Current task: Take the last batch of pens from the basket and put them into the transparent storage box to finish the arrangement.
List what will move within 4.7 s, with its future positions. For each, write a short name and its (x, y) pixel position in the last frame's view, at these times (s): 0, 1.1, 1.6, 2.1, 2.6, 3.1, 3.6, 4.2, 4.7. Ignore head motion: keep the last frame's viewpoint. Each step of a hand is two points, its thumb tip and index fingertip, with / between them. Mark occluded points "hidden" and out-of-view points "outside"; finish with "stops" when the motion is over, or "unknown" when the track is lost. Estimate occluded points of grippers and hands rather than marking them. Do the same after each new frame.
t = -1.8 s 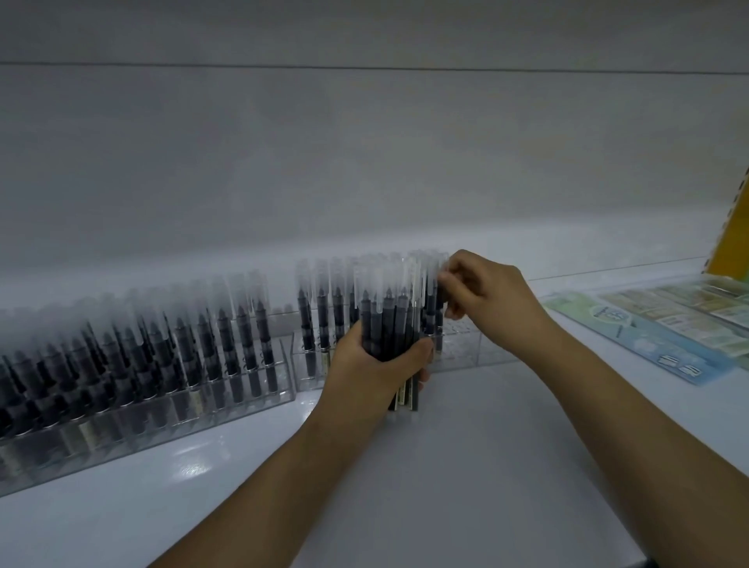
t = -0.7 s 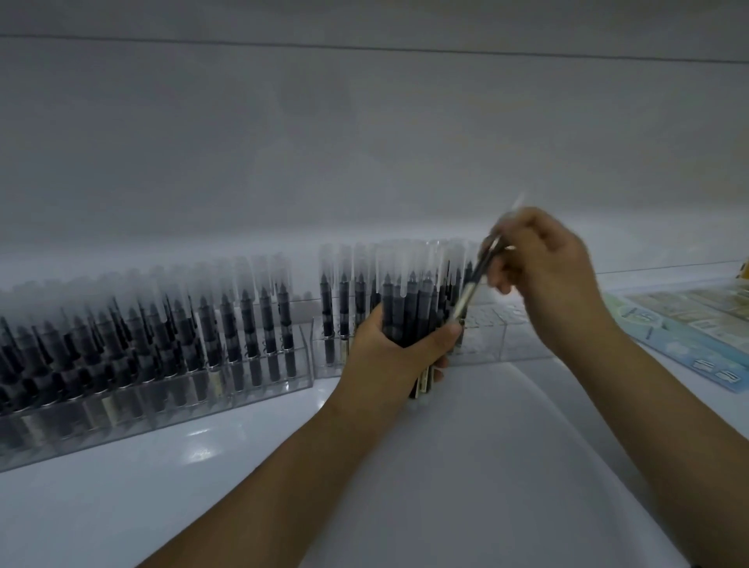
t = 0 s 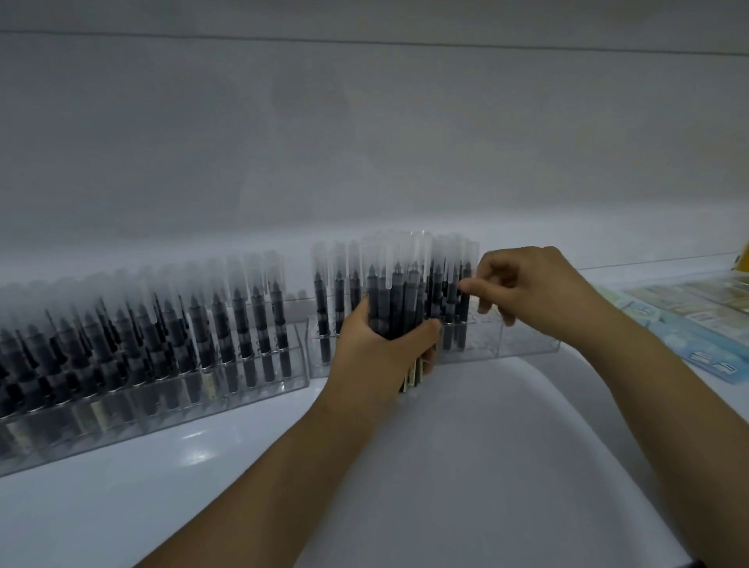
bunch of black pens: (396, 308) (412, 320) (414, 319) (411, 317) (411, 319) (413, 318) (419, 323) (410, 317) (412, 318)
black pen with clear cap: hidden (496, 243) (472, 284) hidden hidden hidden hidden hidden hidden
black pen with clear cap: hidden hidden hidden (439, 309) (500, 251) (476, 288) hidden hidden hidden
black pen with clear cap: hidden hidden hidden hidden hidden hidden (446, 315) (515, 253) (480, 293)
left hand: (435, 320)/(426, 319) (442, 344)/(438, 336) (447, 338)/(442, 332) (460, 329)/(453, 333) (448, 333)/(443, 333) (448, 331)/(441, 330) (463, 338)/(452, 336) (451, 322)/(448, 341) (454, 325)/(446, 340)
right hand: (459, 275)/(483, 296) (516, 217)/(513, 219) (483, 243)/(486, 255) (440, 272)/(450, 296) (513, 215)/(506, 226) (472, 262)/(482, 276) (452, 267)/(458, 302) (534, 196)/(515, 230) (468, 262)/(484, 284)

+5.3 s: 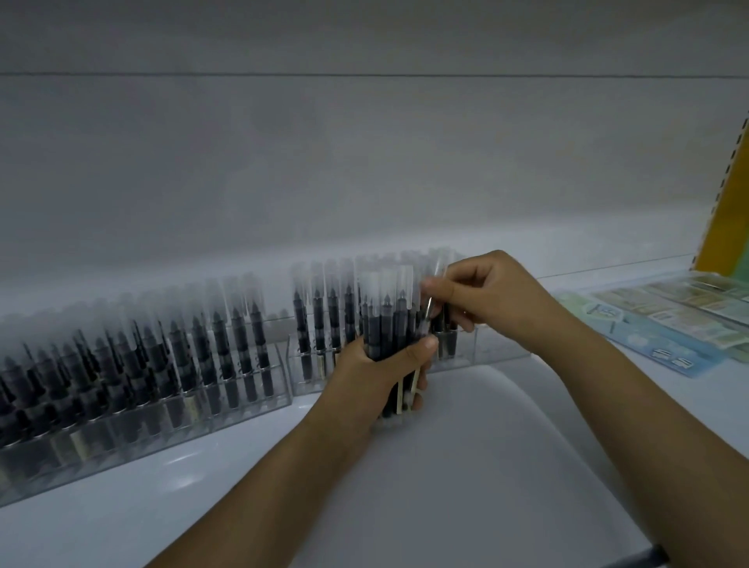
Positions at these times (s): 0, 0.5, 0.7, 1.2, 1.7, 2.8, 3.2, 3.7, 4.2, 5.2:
black pen with clear cap: (423, 331) (482, 261) (461, 289) hidden hidden hidden hidden hidden hidden hidden
black pen with clear cap: hidden hidden hidden (402, 322) (517, 243) hidden hidden hidden hidden hidden
black pen with clear cap: hidden hidden hidden hidden hidden (463, 283) (474, 290) (469, 305) (469, 305) hidden
left hand: (434, 342)/(429, 353) (418, 335)/(419, 353) (413, 339)/(412, 353) (425, 336)/(422, 348) (424, 341)/(424, 358) (421, 333)/(424, 351) (410, 314)/(408, 349) (412, 317)/(415, 353) (422, 330)/(425, 357) (421, 328)/(417, 351)
right hand: (422, 277)/(431, 307) (495, 226)/(487, 249) (462, 261)/(464, 284) (397, 279)/(427, 311) (547, 191)/(521, 221) (485, 215)/(463, 262) (465, 242)/(471, 279) (479, 227)/(477, 286) (571, 182)/(543, 213) (517, 205)/(502, 239)

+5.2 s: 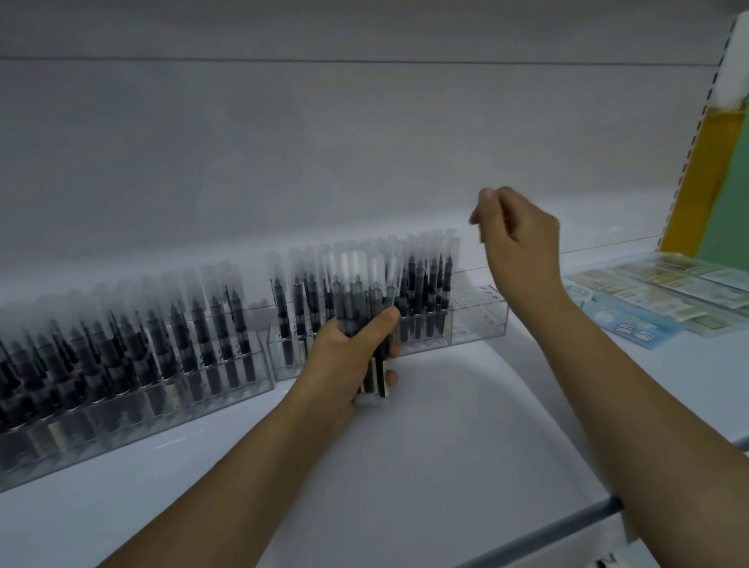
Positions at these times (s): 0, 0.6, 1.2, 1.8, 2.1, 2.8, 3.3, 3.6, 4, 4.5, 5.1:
black pen with clear cap: hidden (504, 210) (466, 247) (452, 280) hidden hidden hidden hidden hidden hidden hidden
black pen with clear cap: hidden hidden hidden hidden (394, 310) (470, 248) (453, 282) hidden hidden hidden hidden
black pen with clear cap: hidden hidden hidden hidden hidden hidden hidden (389, 313) (395, 315) (496, 229) (465, 262)
left hand: (397, 309)/(394, 332) (390, 304)/(387, 335) (399, 303)/(404, 346) (400, 307)/(404, 335) (393, 302)/(399, 326) (388, 303)/(378, 318) (392, 305)/(398, 321) (397, 304)/(400, 326) (396, 306)/(402, 323) (401, 305)/(398, 344) (401, 305)/(397, 347)
right hand: (485, 188)/(473, 222) (538, 164)/(515, 188) (467, 207)/(472, 233) (452, 229)/(466, 276) (401, 255)/(409, 288) (479, 204)/(476, 212) (455, 225)/(469, 254) (404, 258)/(411, 289) (397, 272)/(401, 292) (519, 183)/(503, 199) (462, 221)/(457, 237)

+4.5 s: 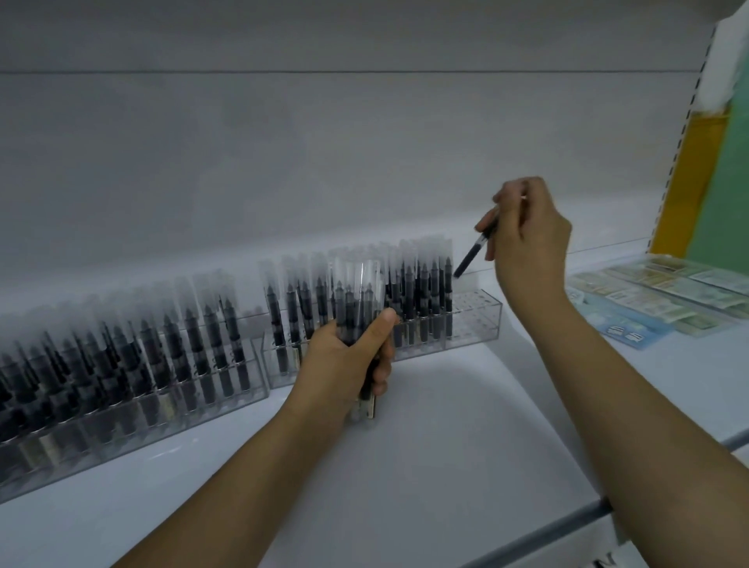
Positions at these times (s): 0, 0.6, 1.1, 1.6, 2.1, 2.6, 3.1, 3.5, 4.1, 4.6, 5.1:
bunch of black pens: (357, 333) (361, 335) (358, 336) (358, 334) (362, 339) (359, 338) (362, 338) (381, 329) (435, 307) (417, 303) (428, 300)
black pen with clear cap: (486, 234) (457, 267) (453, 283) hidden hidden hidden hidden hidden hidden hidden hidden
black pen with clear cap: hidden hidden hidden (386, 310) (470, 248) (471, 247) (456, 272) (457, 281) hidden hidden hidden
black pen with clear cap: hidden hidden hidden hidden hidden hidden hidden hidden (514, 254) (461, 273) hidden
left hand: (394, 310)/(393, 349) (395, 311)/(391, 353) (391, 313)/(405, 335) (389, 309)/(399, 333) (382, 304)/(393, 327) (381, 314)/(378, 348) (388, 311)/(386, 342) (408, 311)/(408, 341) (461, 274)/(455, 281) (428, 264)/(423, 267) (450, 265)/(452, 275)
right hand: (509, 189)/(494, 204) (454, 227)/(449, 242) (490, 194)/(477, 230) (405, 248)/(404, 263) (482, 204)/(474, 214) (482, 204)/(478, 218) (454, 237)/(463, 260) (452, 246)/(478, 277) (537, 202)/(527, 211) (466, 235)/(466, 243) (449, 251)/(457, 269)

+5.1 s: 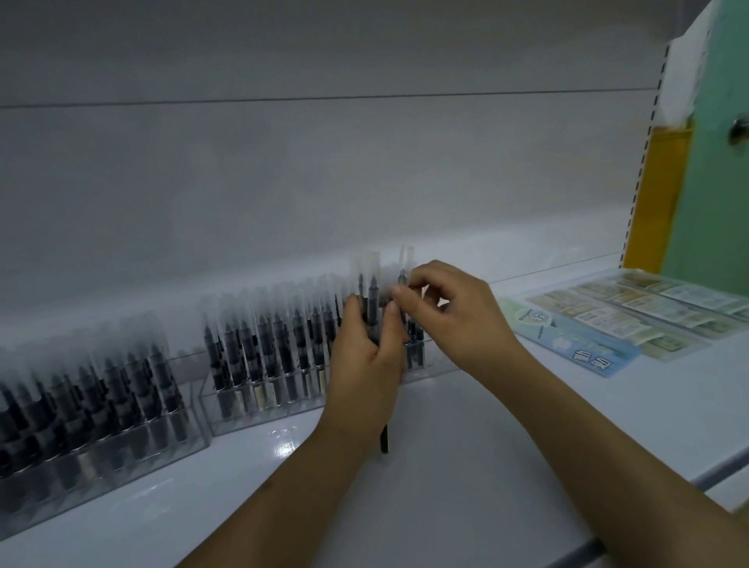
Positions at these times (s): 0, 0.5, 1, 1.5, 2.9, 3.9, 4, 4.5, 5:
bunch of black pens: (372, 337) (360, 345) (363, 344) (367, 338) (362, 333) (391, 330) stops
black pen with clear cap: (403, 299) (450, 273) (419, 303) (422, 310) hidden hidden hidden hidden hidden
black pen with clear cap: hidden hidden hidden hidden hidden (483, 275) (483, 272) (432, 306) (434, 301)
left hand: (394, 299)/(398, 310) (375, 298)/(374, 301) (371, 310)/(387, 310) (373, 306)/(381, 314) (375, 307)/(381, 304) (403, 317)/(421, 314) (402, 314)/(417, 307) (397, 313)/(409, 323) (399, 313)/(416, 316)
right hand: (394, 285)/(405, 303) (457, 256)/(452, 261) (425, 282)/(428, 297) (435, 272)/(437, 289) (426, 317)/(433, 324) (521, 228)/(501, 240) (528, 225)/(508, 236) (427, 269)/(432, 279) (427, 261)/(439, 282)

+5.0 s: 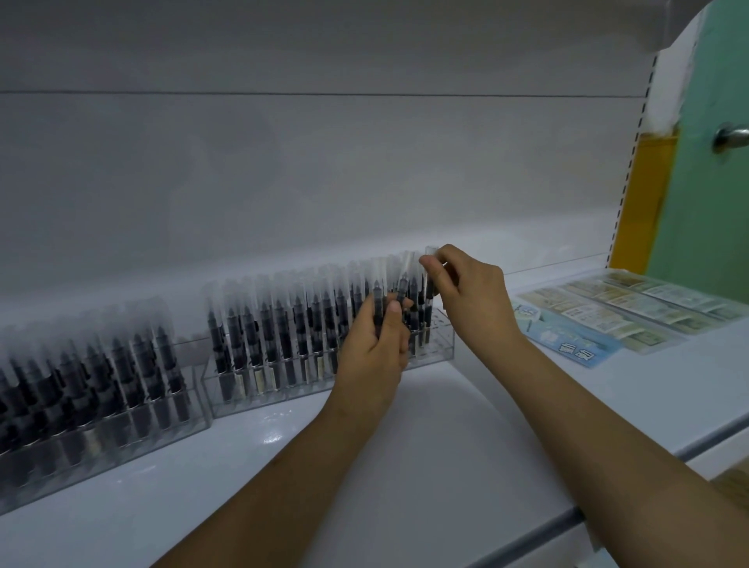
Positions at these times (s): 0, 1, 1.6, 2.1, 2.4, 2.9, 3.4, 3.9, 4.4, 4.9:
bunch of black pens: (386, 316) (394, 321) (395, 326) (392, 320) (398, 321) (393, 315) (391, 310) (402, 307) hidden hidden
black pen with clear cap: hidden (466, 261) (430, 301) hidden hidden hidden hidden hidden hidden hidden
black pen with clear cap: hidden hidden hidden (444, 271) (428, 290) hidden hidden hidden hidden hidden
black pen with clear cap: hidden hidden hidden hidden hidden (407, 301) (455, 276) (434, 291) hidden hidden
black pen with clear cap: hidden hidden hidden hidden hidden hidden hidden hidden (406, 299) (463, 269)
left hand: (397, 302)/(413, 305) (409, 309)/(424, 314) (390, 305)/(399, 330) (387, 309)/(396, 328) (394, 308)/(407, 329) (399, 307)/(405, 328) (389, 313)/(416, 320) (402, 311)/(429, 318) (408, 308)/(428, 302) (405, 332)/(410, 322)
right hand: (424, 254)/(435, 274) (481, 238)/(477, 243) (433, 284)/(433, 288) (445, 262)/(445, 268) (435, 278)/(432, 281) (410, 280)/(415, 294) (467, 245)/(459, 256) (435, 260)/(437, 275) (420, 271)/(424, 290) (478, 242)/(471, 249)

